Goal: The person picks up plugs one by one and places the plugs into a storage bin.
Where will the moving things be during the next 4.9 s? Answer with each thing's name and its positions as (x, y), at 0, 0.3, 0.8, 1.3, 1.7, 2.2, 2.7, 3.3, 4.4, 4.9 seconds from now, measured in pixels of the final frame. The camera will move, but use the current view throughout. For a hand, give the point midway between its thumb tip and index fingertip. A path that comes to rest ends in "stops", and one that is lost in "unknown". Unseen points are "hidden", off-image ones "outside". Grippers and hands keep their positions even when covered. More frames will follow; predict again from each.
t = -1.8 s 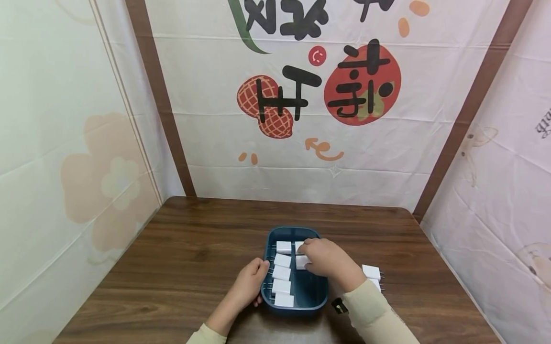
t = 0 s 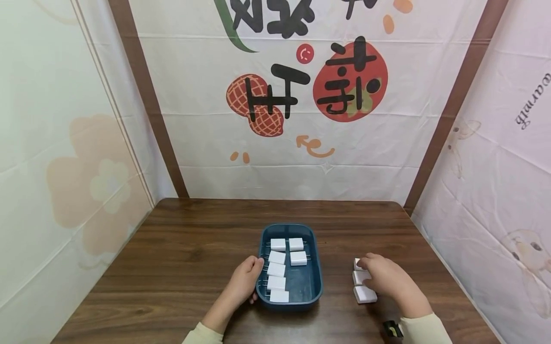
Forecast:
white plug: (361, 277) (361, 277) (360, 277) (359, 276) (356, 269) (344, 258) (329, 254) (318, 257) (304, 264) (301, 266)
right hand: (351, 274) (350, 277) (349, 277) (348, 276) (344, 268) (331, 259) (315, 255) (304, 258) (291, 265) (288, 267)

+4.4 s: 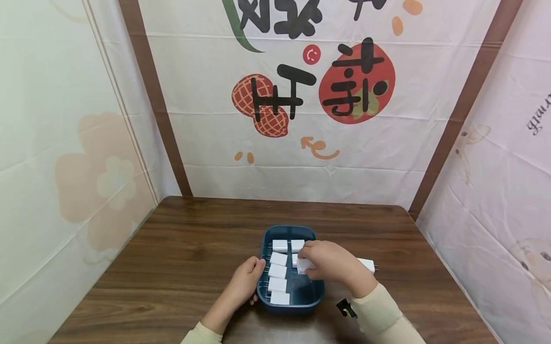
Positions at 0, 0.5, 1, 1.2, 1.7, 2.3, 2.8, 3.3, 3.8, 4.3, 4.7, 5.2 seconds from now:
right hand: (292, 266) (289, 268) (288, 271) (287, 273) (286, 274) (285, 272) (286, 269) (285, 265) (293, 257) (308, 258) (326, 268) (341, 283)

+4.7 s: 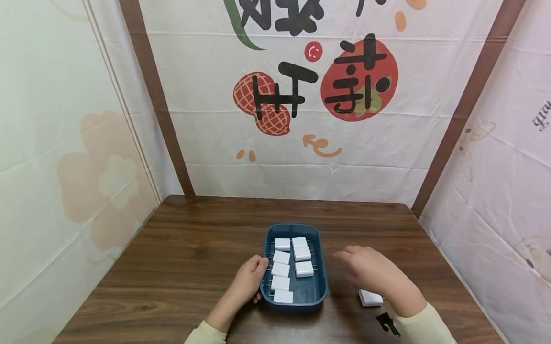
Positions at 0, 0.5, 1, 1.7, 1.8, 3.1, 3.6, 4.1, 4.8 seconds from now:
white plug: (370, 298) (370, 298) (370, 298) (368, 298) (368, 298) (351, 283) (344, 272) (329, 266) (321, 264)
right hand: (329, 266) (344, 281) (352, 295) (355, 297) (356, 297) (341, 283) (333, 273) (318, 266) (305, 264)

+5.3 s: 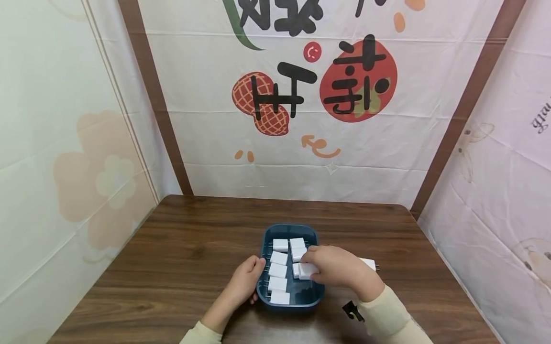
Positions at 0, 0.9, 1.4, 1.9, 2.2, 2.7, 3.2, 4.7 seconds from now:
white plug: (307, 270) (303, 276) (301, 278) stops
right hand: (294, 271) (290, 276) (290, 279) (288, 281) (288, 280) (288, 281) (289, 282) (295, 270)

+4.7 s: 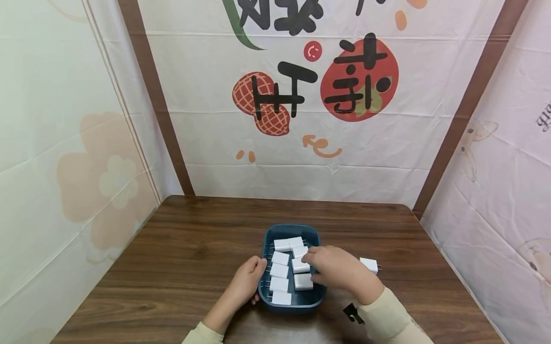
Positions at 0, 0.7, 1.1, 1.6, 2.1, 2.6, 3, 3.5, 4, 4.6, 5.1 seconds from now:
white plug: (369, 265) (369, 265) (369, 265) (369, 265) (369, 265) (365, 265) (362, 266) (362, 265) (354, 255) (343, 254) (339, 254)
right hand: (296, 270) (314, 260) (324, 256) (337, 256) (347, 265) (352, 270) (357, 269) (358, 266) (345, 257) (330, 255) (326, 257)

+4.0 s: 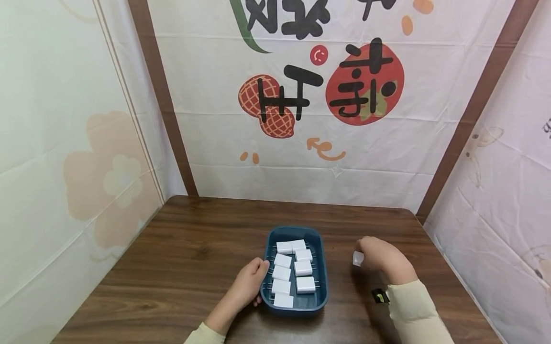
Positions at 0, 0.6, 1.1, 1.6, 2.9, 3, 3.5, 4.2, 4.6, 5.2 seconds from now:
white plug: (358, 258) (347, 257) (343, 257) (338, 260) (317, 276) (316, 277) (310, 282) (305, 288) (304, 293) (303, 297)
right hand: (349, 260) (333, 258) (329, 259) (325, 262) (304, 277) (303, 278) (297, 282) (293, 289) (292, 294) (292, 298)

